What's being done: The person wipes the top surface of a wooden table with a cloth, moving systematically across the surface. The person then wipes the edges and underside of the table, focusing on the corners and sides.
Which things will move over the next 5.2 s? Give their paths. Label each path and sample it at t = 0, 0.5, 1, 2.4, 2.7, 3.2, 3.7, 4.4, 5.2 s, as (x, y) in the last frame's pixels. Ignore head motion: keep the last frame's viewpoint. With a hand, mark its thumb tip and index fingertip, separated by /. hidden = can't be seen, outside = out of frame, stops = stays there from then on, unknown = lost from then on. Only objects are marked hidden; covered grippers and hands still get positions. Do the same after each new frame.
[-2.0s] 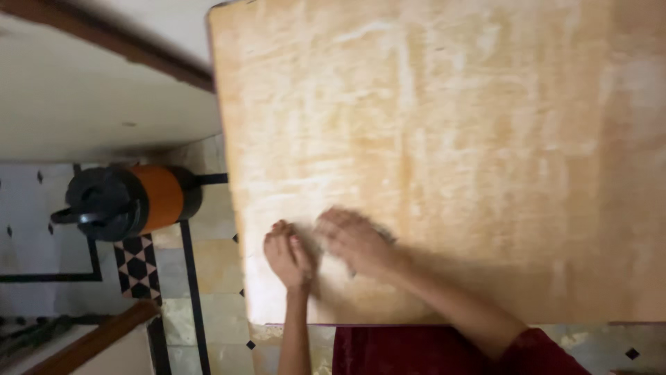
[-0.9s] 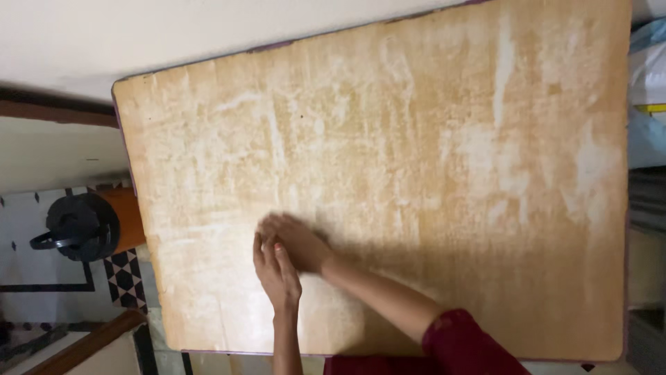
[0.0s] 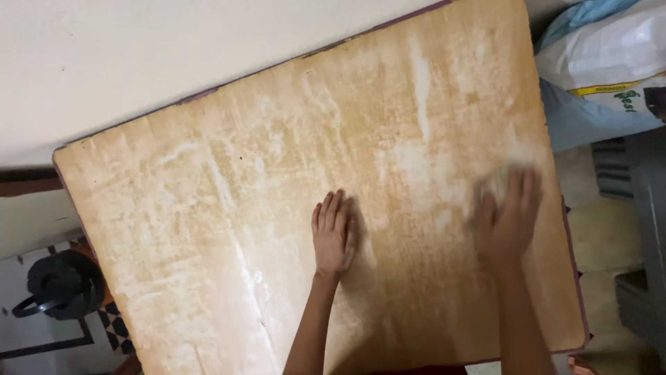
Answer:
small off-white patterned cloth: (502, 193) (492, 99) (368, 198) (94, 162) (100, 209) (102, 237) (109, 239) (259, 116) (209, 212)
left hand: (350, 220)/(348, 199) (354, 219)/(349, 199) (282, 235)/(266, 215) (116, 256)/(97, 254) (112, 256)/(95, 254) (108, 256)/(95, 254) (113, 256)/(94, 253) (125, 251)/(98, 245) (131, 250)/(102, 245)
right hand: (487, 192)/(513, 166) (482, 98)/(499, 67) (358, 201)/(358, 187) (83, 172)/(67, 154) (83, 216)/(62, 204) (96, 245)/(77, 237) (100, 253)/(85, 241) (252, 94)/(256, 82) (202, 208)/(203, 195)

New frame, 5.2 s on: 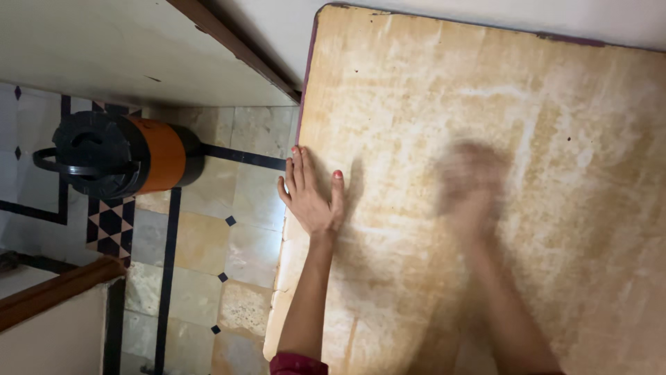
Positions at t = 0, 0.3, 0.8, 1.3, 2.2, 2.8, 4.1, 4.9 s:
small off-white patterned cloth: (468, 175) (599, 137) (360, 47) (338, 84) (329, 116) (579, 95) (527, 178) (558, 158)
left hand: (341, 171)/(302, 147) (342, 170)/(294, 148) (338, 170)/(288, 151) (331, 170)/(286, 150) (332, 173)/(288, 152) (339, 173)/(298, 150) (344, 171)/(314, 146) (387, 205)/(371, 177)
right hand: (468, 167)/(467, 151) (614, 116)/(618, 103) (329, 49)/(329, 22) (308, 90)/(308, 67) (326, 107)/(317, 90) (605, 74)/(608, 56) (539, 156)/(534, 146) (570, 128)/(562, 131)

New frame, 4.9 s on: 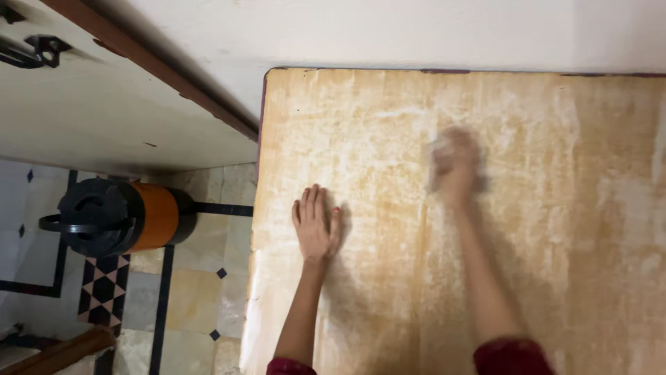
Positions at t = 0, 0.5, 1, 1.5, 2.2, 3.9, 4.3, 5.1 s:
small off-white patterned cloth: (455, 160) (543, 191) (380, 225) (458, 161) (492, 161) (427, 111) (356, 89) (293, 132)
right hand: (456, 137)/(452, 140) (532, 170)/(527, 171) (366, 234)/(364, 222) (450, 146)/(455, 138) (494, 144)/(496, 135) (408, 102)/(410, 102) (328, 105)/(318, 93) (287, 146)/(279, 138)

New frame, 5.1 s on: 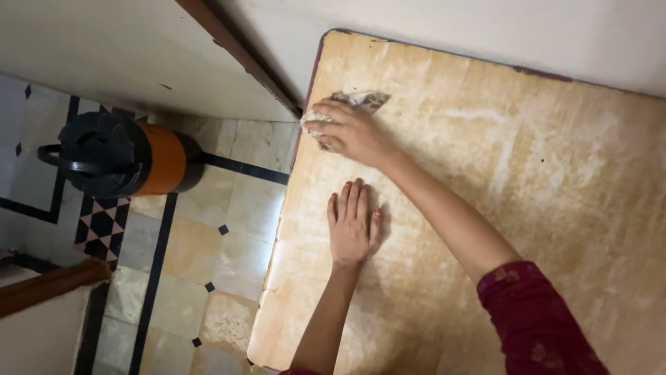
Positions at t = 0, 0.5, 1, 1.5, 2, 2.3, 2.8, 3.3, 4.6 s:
small off-white patterned cloth: (338, 115) (379, 113) (457, 165) (334, 247) outside (319, 338) (454, 354) (458, 336) (449, 360)
left hand: (377, 210)/(363, 184) (375, 213)/(361, 189) (376, 217)/(356, 185) (344, 284)/(321, 253) outside (314, 362)/(290, 337) outside/(428, 347) (436, 362)/(429, 333) outside/(407, 348)
right hand: (328, 130)/(321, 119) (351, 130)/(347, 115) (435, 169)/(435, 153) (316, 269)/(319, 240) outside (312, 373)/(287, 349) outside/(417, 352) (438, 372)/(422, 334) outside/(413, 364)

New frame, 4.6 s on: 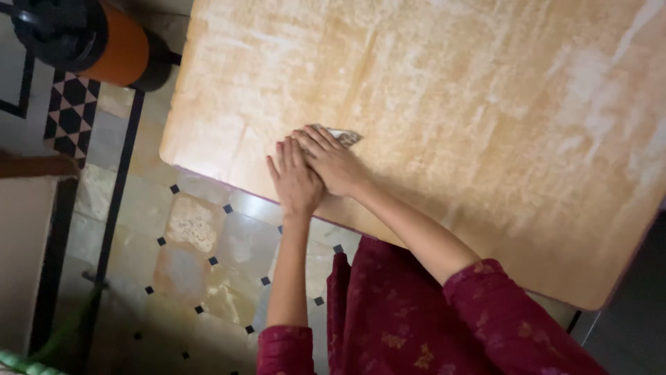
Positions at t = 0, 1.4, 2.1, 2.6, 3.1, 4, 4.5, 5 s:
small off-white patterned cloth: (329, 140) (572, 241) (501, 238) (613, 255) (612, 251) (624, 168) outside (549, 137)
left hand: (312, 171)/(296, 141) (547, 266)/(524, 234) (520, 283)/(501, 257) (612, 305)/(581, 286) (626, 270)/(585, 260) (642, 187)/(616, 177) (636, 174)/(607, 162) (568, 162)/(536, 153)
right hand: (315, 169)/(295, 142) (565, 270)/(540, 240) (500, 256)/(478, 238) (611, 279)/(587, 266) (611, 268)/(579, 248) (621, 176)/(601, 161) (650, 87)/(646, 64) (549, 151)/(523, 152)

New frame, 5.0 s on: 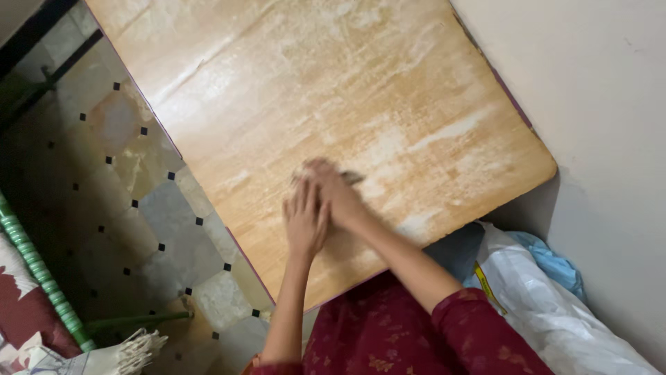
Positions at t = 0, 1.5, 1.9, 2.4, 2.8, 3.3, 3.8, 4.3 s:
small off-white patterned cloth: (326, 177) (246, 229) (205, 135) (251, 191) (205, 112) outside (216, 72) (184, 95)
left hand: (329, 207)/(316, 185) (226, 260)/(225, 234) (191, 170)/(183, 146) (204, 212)/(211, 199) (180, 148)/(185, 122) (103, 25)/(106, 14) (180, 96)/(201, 64) (142, 107)/(166, 86)
right hand: (311, 186)/(298, 174) (235, 236)/(227, 218) (190, 147)/(182, 133) (236, 199)/(229, 184) (195, 123)/(182, 110) (101, 6)/outside (207, 75)/(201, 54) (175, 101)/(174, 74)

